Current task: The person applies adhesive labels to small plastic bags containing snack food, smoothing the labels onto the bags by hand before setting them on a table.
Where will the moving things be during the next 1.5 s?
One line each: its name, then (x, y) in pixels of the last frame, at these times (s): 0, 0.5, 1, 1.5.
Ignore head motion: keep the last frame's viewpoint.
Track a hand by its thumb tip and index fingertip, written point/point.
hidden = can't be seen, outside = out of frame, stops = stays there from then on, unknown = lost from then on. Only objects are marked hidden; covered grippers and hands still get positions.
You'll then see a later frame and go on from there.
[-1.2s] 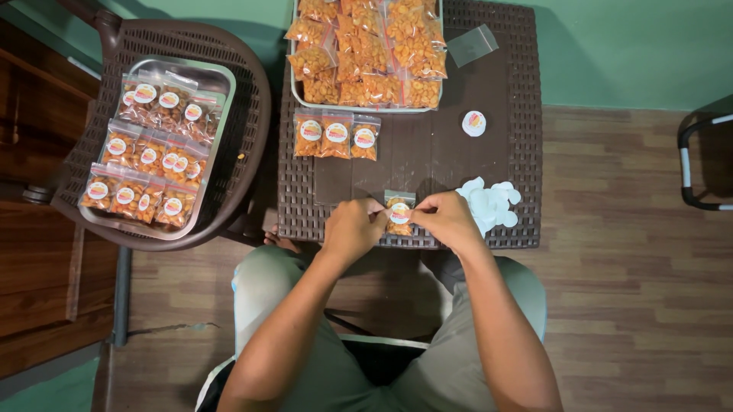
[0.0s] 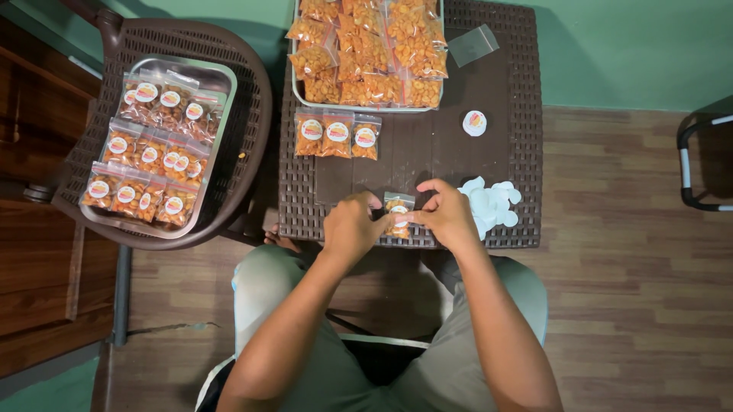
small labeled snack bag: (399, 215) (400, 207) (404, 210) (399, 260)
left hand: (396, 219)/(377, 210) (403, 226)/(386, 208) (405, 227)/(401, 205) (403, 272)/(397, 254)
right hand: (408, 218)/(418, 193) (407, 217)/(411, 193) (407, 215)/(412, 209) (406, 271)/(407, 256)

